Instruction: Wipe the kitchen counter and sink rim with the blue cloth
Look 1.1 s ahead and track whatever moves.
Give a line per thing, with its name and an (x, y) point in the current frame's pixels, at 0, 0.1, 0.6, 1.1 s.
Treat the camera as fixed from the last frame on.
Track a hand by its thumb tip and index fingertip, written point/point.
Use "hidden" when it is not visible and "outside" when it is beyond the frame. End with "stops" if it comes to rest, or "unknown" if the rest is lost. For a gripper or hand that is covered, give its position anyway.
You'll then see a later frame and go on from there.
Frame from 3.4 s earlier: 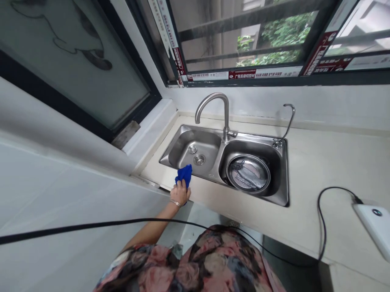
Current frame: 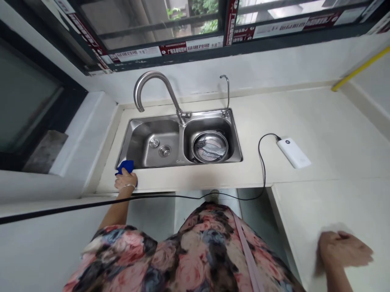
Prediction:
blue cloth: (126, 167) (129, 167) (191, 164) (237, 164)
left hand: (132, 173)/(123, 170) (137, 175)/(128, 170) (187, 176)/(189, 163) (228, 176)/(235, 166)

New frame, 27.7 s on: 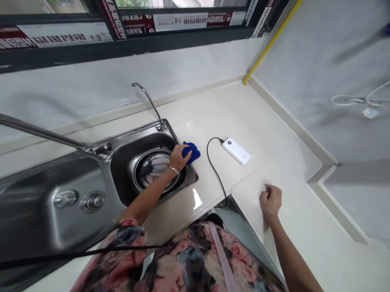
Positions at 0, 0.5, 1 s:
blue cloth: (191, 152) (189, 145) (182, 127)
left hand: (188, 149)/(186, 146) (188, 144)/(187, 140) (182, 123)/(180, 121)

